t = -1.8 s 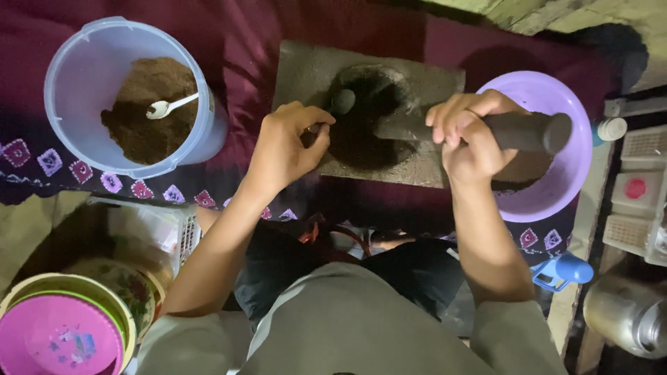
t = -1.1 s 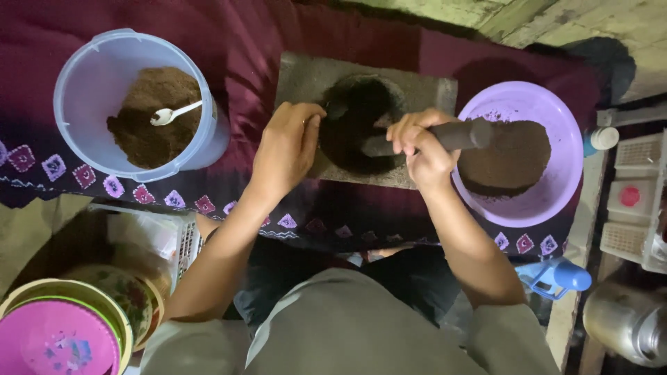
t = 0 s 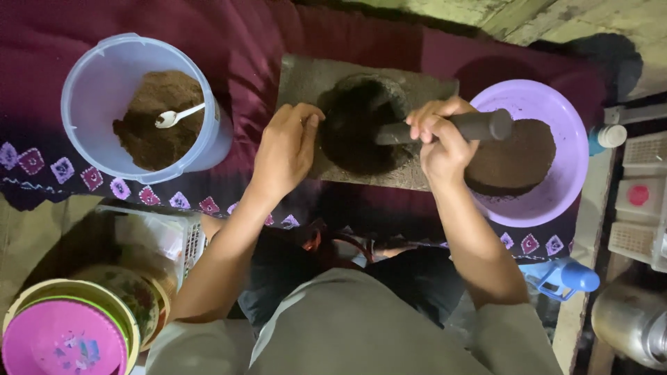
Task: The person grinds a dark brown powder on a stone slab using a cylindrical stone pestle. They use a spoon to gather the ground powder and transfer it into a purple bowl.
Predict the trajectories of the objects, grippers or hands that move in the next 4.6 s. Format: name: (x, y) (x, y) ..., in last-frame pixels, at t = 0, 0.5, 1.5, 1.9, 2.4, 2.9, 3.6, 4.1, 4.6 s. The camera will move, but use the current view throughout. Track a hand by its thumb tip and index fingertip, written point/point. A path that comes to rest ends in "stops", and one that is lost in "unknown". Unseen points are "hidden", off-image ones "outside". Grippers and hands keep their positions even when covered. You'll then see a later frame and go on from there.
dark cylindrical stone pestle: (443, 129) (436, 137) (437, 138) (432, 138) (441, 127) (418, 152) (445, 157) stops
metal spoon: (320, 119) (324, 123) (318, 118) (318, 119) (318, 121) (315, 119) (337, 104) (333, 125) (335, 131)
left hand: (311, 115)/(321, 118) (314, 121)/(322, 123) (294, 109)/(313, 115) (293, 111)/(314, 115) (290, 114)/(312, 119) (285, 115)/(308, 118) (320, 125)/(335, 117) (305, 127)/(322, 135) (321, 144)/(330, 142)
right hand: (426, 122)/(435, 135) (417, 134)/(420, 144) (425, 134)/(425, 143) (414, 135)/(417, 144) (425, 120)/(434, 132) (397, 152)/(404, 162) (430, 156)/(438, 163) (431, 152)/(435, 159) (430, 152)/(432, 159)

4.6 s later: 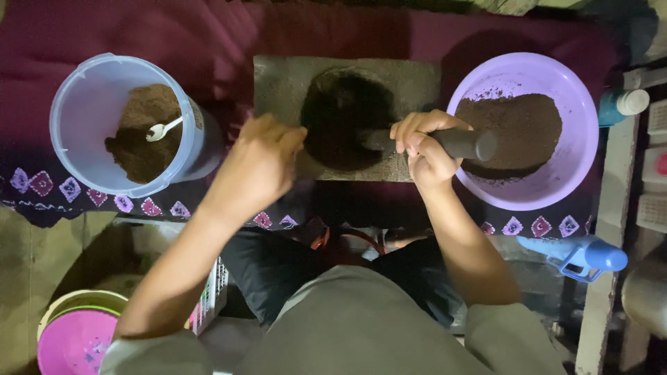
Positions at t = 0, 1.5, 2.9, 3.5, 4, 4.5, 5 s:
metal spoon: (310, 129) hidden hidden hidden hidden (318, 105) (336, 115)
left hand: (296, 144)/(306, 141) (307, 153)/(308, 165) (342, 117)/(342, 123) (353, 121)/(352, 134) (332, 123)/(337, 124) (313, 115)/(308, 123) (330, 118)/(322, 133)

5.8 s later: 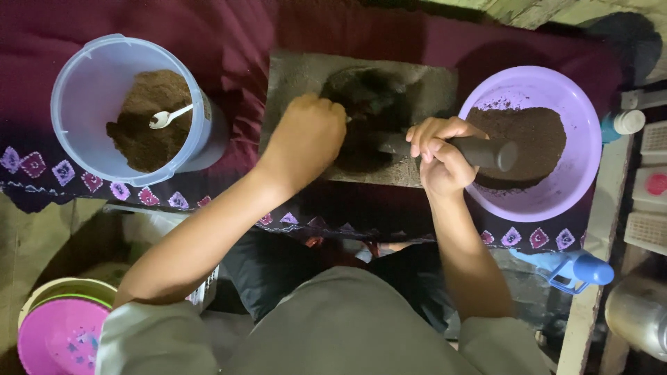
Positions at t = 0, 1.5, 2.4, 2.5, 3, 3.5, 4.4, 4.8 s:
dark cylindrical stone pestle: (446, 149) (427, 119) (465, 87) (460, 88) (453, 93) (452, 108) (469, 109) (424, 116)
metal spoon: (348, 119) hidden (369, 141) (376, 138) (371, 138) (351, 138) (322, 118) (327, 128)
left hand: (333, 121)/(329, 135) (331, 127)/(323, 140) (366, 151)/(364, 151) (372, 147)/(376, 142) (363, 140)/(371, 140) (347, 138)/(347, 143) (316, 118)/(316, 130) (322, 127)/(321, 135)
right hand: (433, 150)/(437, 155) (395, 121)/(404, 134) (458, 71)/(463, 87) (451, 75)/(456, 88) (439, 84)/(445, 97) (434, 106)/(442, 114) (442, 100)/(454, 116) (400, 117)/(409, 128)

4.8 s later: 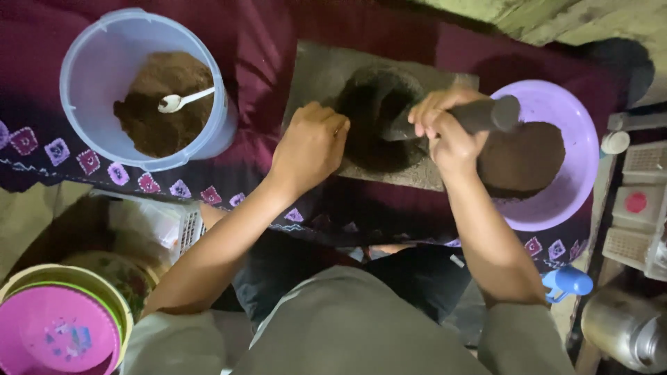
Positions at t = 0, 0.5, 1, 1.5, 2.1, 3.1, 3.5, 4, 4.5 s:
dark cylindrical stone pestle: (452, 121) (451, 115) (453, 140) (461, 117) (471, 153) (462, 115) (456, 146) (454, 116) (461, 154)
metal spoon: (349, 125) (351, 123) (352, 120) (354, 118) (357, 119) (350, 105) (348, 99) (342, 100) (350, 112)
left hand: (345, 124)/(342, 131) (340, 114)/(340, 119) (348, 117)/(346, 120) (350, 123)/(349, 124) (352, 121)/(354, 124) (340, 117)/(341, 120) (342, 110)/(344, 110) (335, 108)/(339, 107) (344, 113)/(348, 115)
right hand: (427, 120)/(435, 132) (420, 110)/(427, 127) (425, 138)/(432, 150) (429, 107)/(433, 125) (449, 148)/(451, 159) (448, 104)/(455, 119) (435, 142)/(436, 150) (424, 109)/(432, 124) (440, 153)/(442, 166)

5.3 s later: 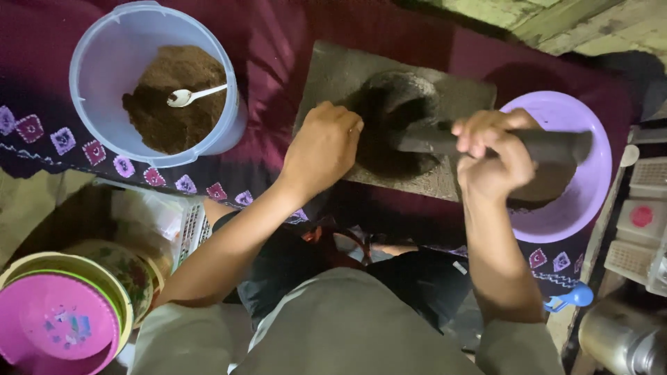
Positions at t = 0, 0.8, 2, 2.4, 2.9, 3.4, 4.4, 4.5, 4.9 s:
dark cylindrical stone pestle: (494, 143) (481, 110) (469, 140) (499, 172) (465, 145) (457, 109) (458, 148) (461, 154) (455, 135)
metal spoon: (363, 124) (361, 125) (354, 114) (364, 120) (356, 112) (358, 122) (345, 119) (345, 120) (343, 113)
left hand: (357, 124)/(357, 129) (352, 119)/(357, 124) (350, 111)/(351, 116) (360, 116)/(360, 121) (350, 112)/(350, 115) (344, 113)/(352, 116) (341, 111)/(344, 122) (341, 112)/(344, 121) (330, 105)/(340, 110)
right hand: (489, 142)/(493, 147) (462, 103)/(470, 116) (449, 138)/(451, 148) (486, 170)/(489, 186) (434, 135)/(441, 151) (424, 99)/(436, 120) (432, 148)/(436, 162) (431, 151)/(436, 167) (428, 138)/(433, 150)

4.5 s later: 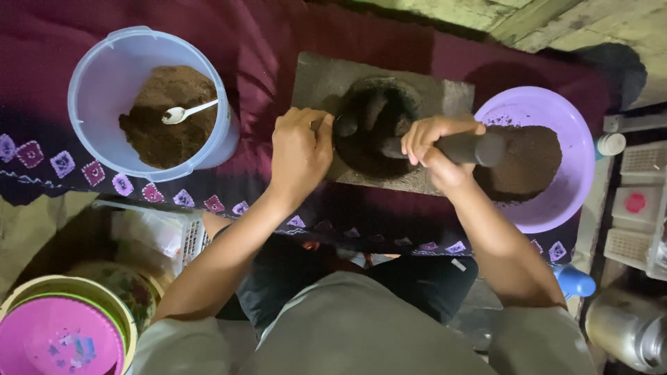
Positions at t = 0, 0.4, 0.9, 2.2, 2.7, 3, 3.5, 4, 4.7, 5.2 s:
dark cylindrical stone pestle: (443, 149) (437, 131) (421, 130) (456, 158) (491, 162) (454, 125) (436, 160) (429, 151) (449, 102) (430, 92)
left hand: (328, 118)/(331, 126) (316, 111)/(327, 116) (317, 111)/(325, 115) (319, 113)/(327, 120) (321, 115)/(327, 120) (321, 114)/(326, 118) (320, 114)/(327, 120) (339, 125)/(339, 131) (320, 117)/(327, 120) (312, 116)/(321, 117)
right hand: (415, 148)/(421, 163) (411, 136)/(418, 148) (395, 132)/(405, 145) (434, 154)/(445, 168) (470, 158)/(482, 171) (442, 121)/(450, 128) (408, 162)/(415, 171) (390, 146)/(398, 163) (435, 93)/(440, 106) (405, 83)/(410, 101)

